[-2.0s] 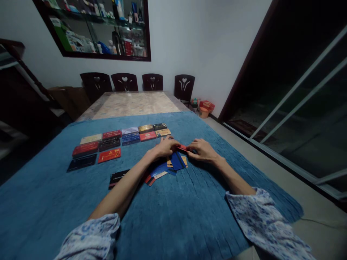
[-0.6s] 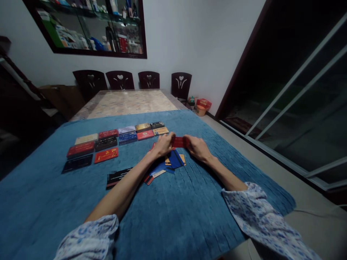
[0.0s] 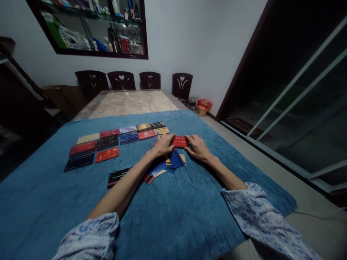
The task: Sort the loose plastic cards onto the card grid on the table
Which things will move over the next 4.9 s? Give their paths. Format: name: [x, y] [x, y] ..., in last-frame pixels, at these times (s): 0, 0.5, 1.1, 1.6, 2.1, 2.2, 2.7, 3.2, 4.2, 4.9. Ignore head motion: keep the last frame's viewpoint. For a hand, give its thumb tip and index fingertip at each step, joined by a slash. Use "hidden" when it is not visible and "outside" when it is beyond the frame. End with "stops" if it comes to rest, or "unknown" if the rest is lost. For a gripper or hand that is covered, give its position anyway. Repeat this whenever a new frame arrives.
red card with pale lettering: [180, 142] [180, 143] [178, 144] [168, 145] [155, 147] [152, 147] [131, 151] [110, 153] [80, 149] [76, 153]
left hand: [173, 146]/[176, 138] [173, 147]/[176, 139] [171, 148]/[174, 143] [162, 151]/[165, 146] [150, 152]/[153, 146] [148, 152]/[150, 146] [129, 155]/[133, 148] [112, 157]/[117, 147] [80, 155]/[86, 144] [78, 158]/[84, 149]
right hand: [185, 147]/[183, 136] [185, 147]/[183, 137] [183, 148]/[181, 139] [174, 150]/[174, 141] [163, 151]/[163, 142] [160, 151]/[160, 142] [144, 154]/[143, 145] [128, 154]/[129, 149] [98, 151]/[99, 143] [94, 154]/[96, 149]

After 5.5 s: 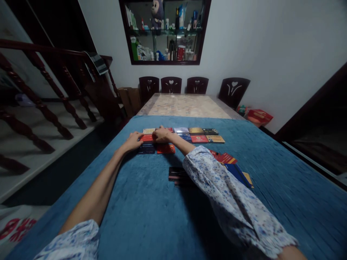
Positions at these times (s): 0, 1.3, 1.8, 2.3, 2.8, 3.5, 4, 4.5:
red card with pale lettering: [147, 138] [153, 144] stops
black card with white lettering: [178, 172] [178, 172] [179, 171] [179, 172] [179, 171] [178, 163] [178, 159] [178, 159]
left hand: [142, 142]/[144, 136] [163, 147]/[167, 147] [171, 168]/[175, 167] [171, 179]/[177, 172] [172, 178]/[175, 174] [169, 163]/[171, 163] [168, 162]/[173, 154] [168, 163]/[174, 153]
right hand: [155, 141]/[154, 139] [175, 146]/[172, 144] [182, 166]/[180, 162] [186, 180]/[181, 170] [187, 180]/[182, 170] [186, 162]/[188, 167] [186, 162]/[180, 152] [186, 162]/[180, 152]

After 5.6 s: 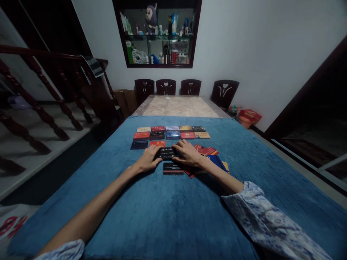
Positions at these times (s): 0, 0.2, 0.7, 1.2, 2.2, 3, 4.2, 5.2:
black card with white lettering: [167, 153] [166, 152] [161, 141] [158, 135] [157, 134] [157, 133] hidden [158, 133]
left hand: [161, 159]/[164, 149] [160, 157]/[163, 147] [155, 146]/[159, 138] [153, 140]/[155, 134] [153, 138]/[155, 133] [152, 138]/[155, 134] [161, 139]/[164, 139] [189, 160]/[193, 159]
right hand: [173, 158]/[171, 148] [172, 157]/[170, 146] [168, 147]/[166, 138] [164, 139]/[164, 133] [164, 137]/[163, 134] [163, 138]/[161, 134] [177, 138]/[175, 139] [200, 154]/[199, 155]

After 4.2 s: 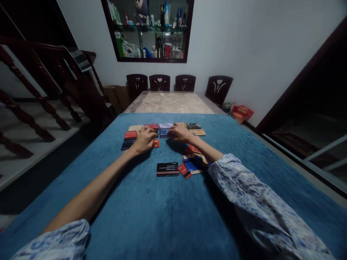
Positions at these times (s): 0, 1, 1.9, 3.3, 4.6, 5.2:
blue plastic card: [191, 165] [191, 165] [193, 164] [179, 154] [174, 154] [174, 154]
left hand: [155, 139]/[158, 138] [184, 160]/[188, 158] [190, 170]/[192, 163] [171, 154]/[180, 152] [167, 157]/[171, 152] [166, 156]/[170, 156]
right hand: [171, 137]/[169, 137] [196, 153]/[194, 154] [194, 157]/[191, 157] [183, 159]/[181, 153] [180, 163]/[178, 154] [181, 157]/[179, 156]

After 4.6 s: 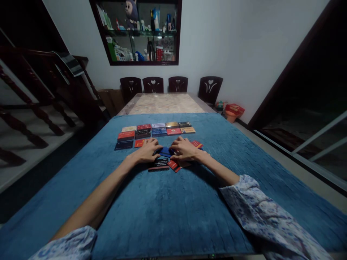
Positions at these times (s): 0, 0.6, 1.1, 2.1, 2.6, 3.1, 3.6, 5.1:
blue plastic card: [165, 152] [165, 152] [165, 146] [164, 145] [164, 145] [164, 145] [164, 141] [159, 129]
left hand: [159, 155]/[163, 150] [158, 153]/[162, 153] [157, 147]/[162, 146] [157, 150]/[161, 140] [158, 151]/[162, 140] [160, 151]/[162, 141] [159, 148]/[161, 138] [154, 135]/[156, 130]
right hand: [171, 159]/[169, 152] [172, 154]/[170, 153] [173, 144]/[171, 146] [173, 150]/[170, 139] [173, 150]/[170, 140] [174, 150]/[170, 139] [172, 146]/[169, 137] [165, 134]/[165, 131]

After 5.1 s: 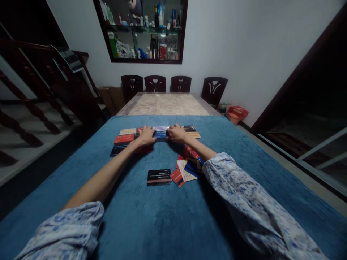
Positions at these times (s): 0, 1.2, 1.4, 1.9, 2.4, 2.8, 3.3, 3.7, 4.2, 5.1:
red card with gold markings: [191, 152] [191, 152] [191, 152] [191, 152] [191, 152] [191, 152] [198, 151] [198, 150] [195, 148] [192, 148]
left hand: [155, 139]/[156, 134] [155, 140]/[157, 133] [155, 139]/[157, 133] [164, 142]/[168, 141] [177, 150]/[181, 148] [186, 152]/[189, 150] [191, 156]/[196, 157] [189, 155]/[195, 156] [190, 151]/[191, 153] [186, 148]/[189, 147]
right hand: [167, 138]/[167, 135] [168, 139]/[167, 134] [170, 139]/[168, 135] [181, 139]/[178, 137] [196, 145]/[192, 143] [203, 147]/[199, 145] [206, 154]/[195, 150] [202, 153]/[196, 148] [198, 151]/[197, 145] [200, 148]/[197, 148]

